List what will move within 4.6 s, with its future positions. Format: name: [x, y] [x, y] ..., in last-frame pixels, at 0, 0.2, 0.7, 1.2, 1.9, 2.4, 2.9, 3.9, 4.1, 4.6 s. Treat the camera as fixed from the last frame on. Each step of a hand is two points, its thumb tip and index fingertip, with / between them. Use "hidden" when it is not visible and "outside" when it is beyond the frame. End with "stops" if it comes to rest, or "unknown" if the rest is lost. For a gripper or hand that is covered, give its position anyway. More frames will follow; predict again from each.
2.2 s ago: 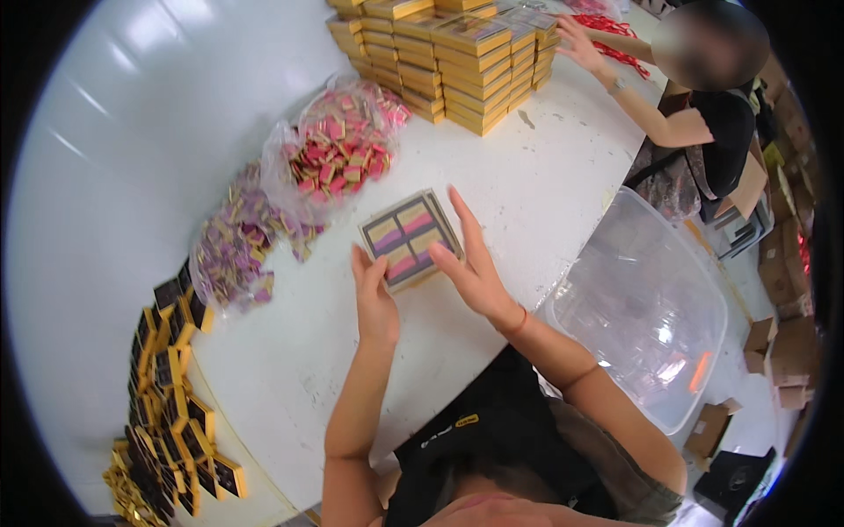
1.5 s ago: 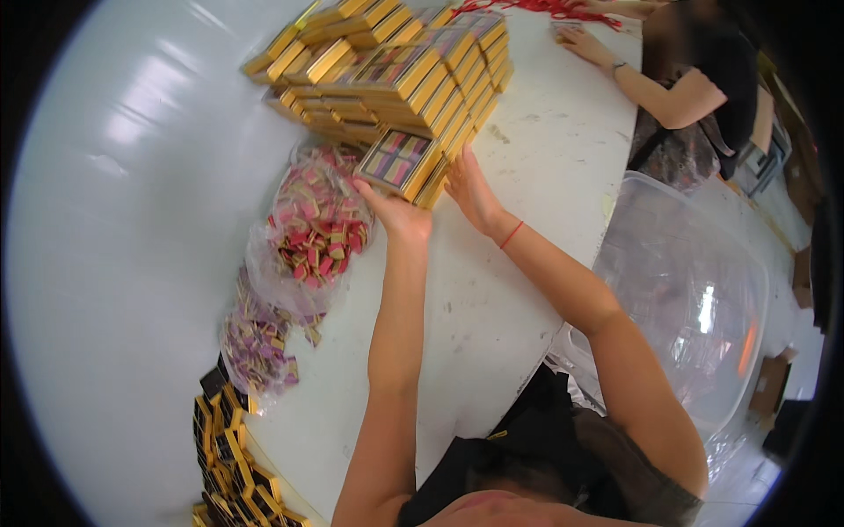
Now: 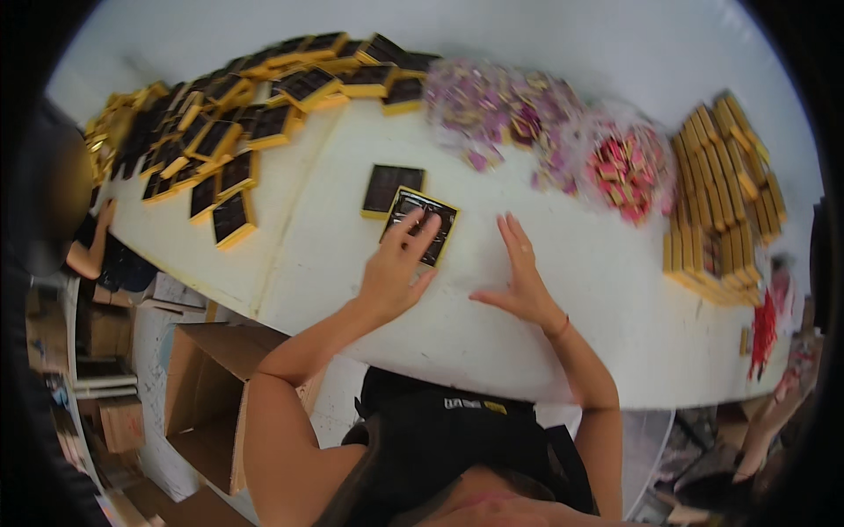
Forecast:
gold box with brown four-slot tray: [421, 225] [455, 266] [389, 285] [499, 305] [543, 338] stops
gold box with brown four-slot tray: [393, 190] [393, 190] [397, 191] [555, 316] [556, 322] [557, 320] [564, 324] [573, 337] [580, 333] [592, 331]
gold box with brown four-slot tray: [233, 219] [233, 219] [233, 219] [233, 219] [311, 242] [450, 287] [492, 332] stops
gold box with brown four-slot tray: [239, 173] [239, 173] [239, 173] [239, 173] [239, 173] [239, 173] [251, 172] [402, 290] [426, 284] [422, 283]
left hand: [430, 272]/[433, 218] [453, 296]/[452, 224] [388, 321]/[388, 275] [487, 342]/[498, 310] [318, 270]/[291, 261] [427, 321]/[418, 306] [261, 199]/[245, 180] [398, 302]/[394, 265] [436, 237]/[442, 215] [485, 162]/[484, 148]
right hand: [476, 291]/[500, 221] [471, 297]/[480, 217] [402, 223]/[395, 174] [538, 342]/[568, 306] [555, 335]/[576, 309] [554, 335]/[577, 308] [564, 337]/[584, 314] [582, 337]/[606, 317] [602, 318]/[623, 297] [512, 139]/[518, 131]

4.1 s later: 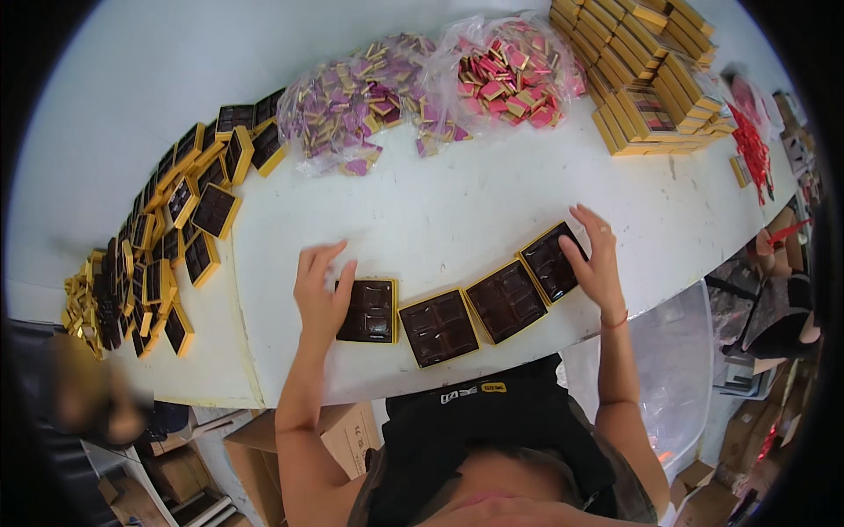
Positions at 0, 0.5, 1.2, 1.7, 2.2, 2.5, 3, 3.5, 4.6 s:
gold box with brown four-slot tray: [505, 300] [505, 300] [505, 300] [505, 300] [505, 300] [505, 300] [519, 253] [502, 251] [502, 251]
gold box with brown four-slot tray: [555, 262] [570, 251] stops
gold box with brown four-slot tray: [439, 328] [439, 328] [439, 328] [439, 328] [439, 328] [439, 328] [447, 276] stops
gold box with brown four-slot tray: [367, 311] [364, 311] [364, 311] [364, 311] [371, 316] [371, 321] [391, 299] [382, 303] [382, 303]
purple and gold wrapped chocolate: hidden [366, 149] [339, 178] [333, 291] [355, 300] [358, 306] [374, 292] [364, 297] [364, 297]
purple and gold wrapped chocolate: hidden hidden [419, 226] [372, 315] [371, 330] [372, 339] [401, 312] stops
left hand: [352, 265]/[344, 243] [372, 158]/[364, 147] [337, 180]/[335, 163] [334, 292]/[326, 282] [349, 306]/[349, 287] [373, 349]/[348, 294] [404, 317]/[377, 270] [388, 125]/[384, 117] [422, 247]/[422, 236]
right hand: [561, 243]/[572, 210] [383, 122]/[384, 110] [420, 230]/[403, 214] [384, 314]/[377, 301] [392, 346]/[376, 326] [403, 365]/[380, 332] [458, 318]/[437, 254] [399, 116]/[401, 112] [424, 130]/[415, 128]

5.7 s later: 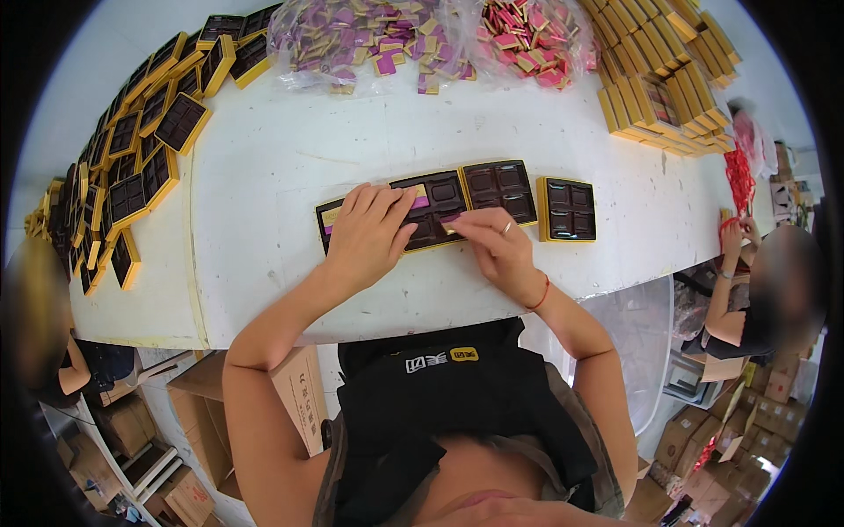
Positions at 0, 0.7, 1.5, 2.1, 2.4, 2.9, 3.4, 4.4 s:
purple and gold wrapped chocolate: [452, 224] [464, 209] [467, 230] stops
purple and gold wrapped chocolate: hidden hidden hidden [373, 91] [401, 114] [412, 129] [481, 179] [474, 191]
purple and gold wrapped chocolate: hidden hidden hidden hidden hidden [439, 119] [436, 128] [499, 218]
left hand: [409, 229]/[414, 192] [451, 249]/[437, 201] [398, 102]/[393, 71] [370, 104]/[364, 78] [389, 113]/[394, 98] [400, 133]/[403, 113] [469, 193]/[468, 169] [467, 246]/[472, 186]
right hand: [473, 238]/[455, 226] [462, 222]/[459, 209] [439, 185]/[429, 158] [378, 82]/[380, 73] [400, 107]/[403, 92] [428, 137]/[432, 116] [431, 141]/[421, 119] [532, 255]/[540, 197]

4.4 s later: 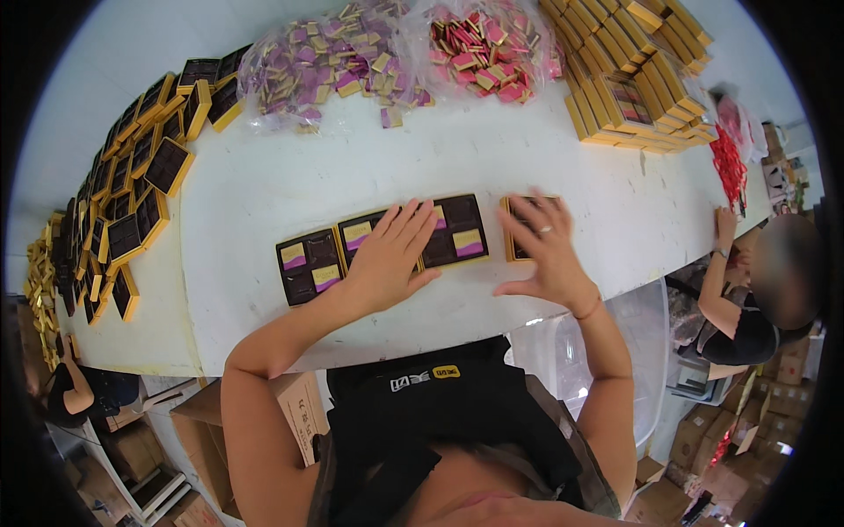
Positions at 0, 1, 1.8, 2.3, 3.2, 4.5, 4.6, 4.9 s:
gold box with brown four-slot tray: [530, 228] [506, 225] stops
purple and gold wrapped chocolate: [435, 217] [416, 220] stops
purple and gold wrapped chocolate: hidden [334, 99] [374, 128] [479, 191] [485, 211] [492, 211] stops
purple and gold wrapped chocolate: hidden [392, 109] [414, 146] [521, 208] [539, 223] [524, 238] stops
left hand: [435, 272]/[434, 213] [338, 108]/[335, 90] [361, 123]/[375, 105] [470, 185]/[475, 172] [483, 215]/[473, 200] [467, 82]/[459, 70] [463, 82]/[455, 71] [467, 79]/[464, 69]
right hand: [502, 276]/[503, 217] [401, 117]/[395, 113] [413, 154]/[406, 145] [527, 211]/[528, 185] [541, 225]/[536, 211] [510, 84]/[507, 76] [510, 83]/[507, 76] [524, 85]/[526, 82]

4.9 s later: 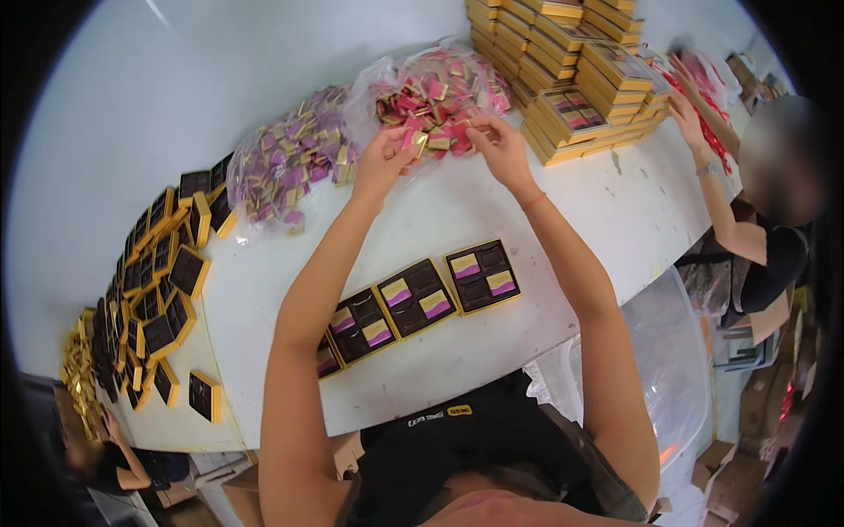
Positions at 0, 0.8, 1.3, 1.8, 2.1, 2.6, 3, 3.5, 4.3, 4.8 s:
pink and gold wrapped chocolate: [414, 141] [298, 361] [317, 362] [314, 365] [315, 365] [310, 368] stops
pink and gold wrapped chocolate: [472, 128] [325, 326] [315, 333] stops
pink and gold wrapped chocolate: hidden hidden hidden hidden hidden hidden [339, 292] [347, 331] [358, 344] [357, 346]
pink and gold wrapped chocolate: hidden hidden hidden hidden hidden [446, 117] [343, 268] [363, 283] [368, 308] [370, 310]
left hand: [414, 147]/[412, 137] [297, 363]/[286, 362] [312, 365]/[298, 353] [321, 383]/[315, 362] [319, 380]/[314, 362] [312, 378]/[301, 354] [341, 297]/[328, 264] [350, 332]/[344, 324] [367, 360]/[358, 338] [366, 318]/[360, 293]
right hand: [468, 134]/[469, 130] [338, 315]/[321, 314] [326, 328]/[315, 330] [347, 360]/[322, 339] [428, 136]/[432, 123] [437, 127]/[445, 121] [350, 281]/[344, 276] [370, 283]/[357, 269] [380, 301]/[363, 301] [410, 198]/[396, 180]

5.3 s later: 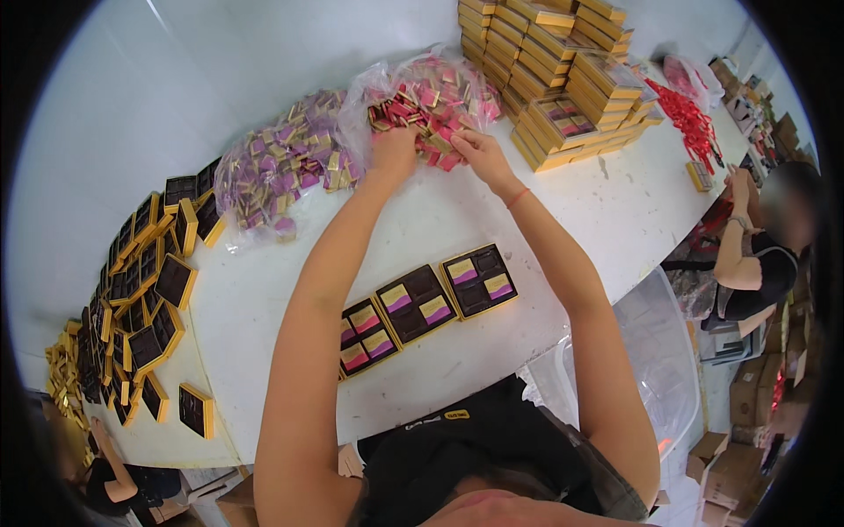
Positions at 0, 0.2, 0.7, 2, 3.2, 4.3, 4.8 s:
pink and gold wrapped chocolate: [460, 136] [441, 176] [483, 214] [421, 285] [429, 283] [429, 283] hidden
pink and gold wrapped chocolate: hidden hidden [432, 145] [415, 319] stops
pink and gold wrapped chocolate: hidden hidden hidden hidden [459, 142] [507, 222] [480, 258]
pink and gold wrapped chocolate: hidden hidden hidden hidden hidden [459, 209] [460, 271]
left hand: [414, 148]/[415, 135] [414, 147]/[415, 133] [431, 155]/[420, 154] [419, 335]/[413, 319] [427, 260]/[422, 248] [459, 224]/[454, 211] [468, 268]/[461, 265]
right hand: [452, 141]/[445, 145] [454, 173]/[444, 171] [477, 195]/[472, 189] [429, 280]/[425, 270] [463, 148]/[454, 137] [507, 221]/[503, 206] [486, 258]/[482, 249]

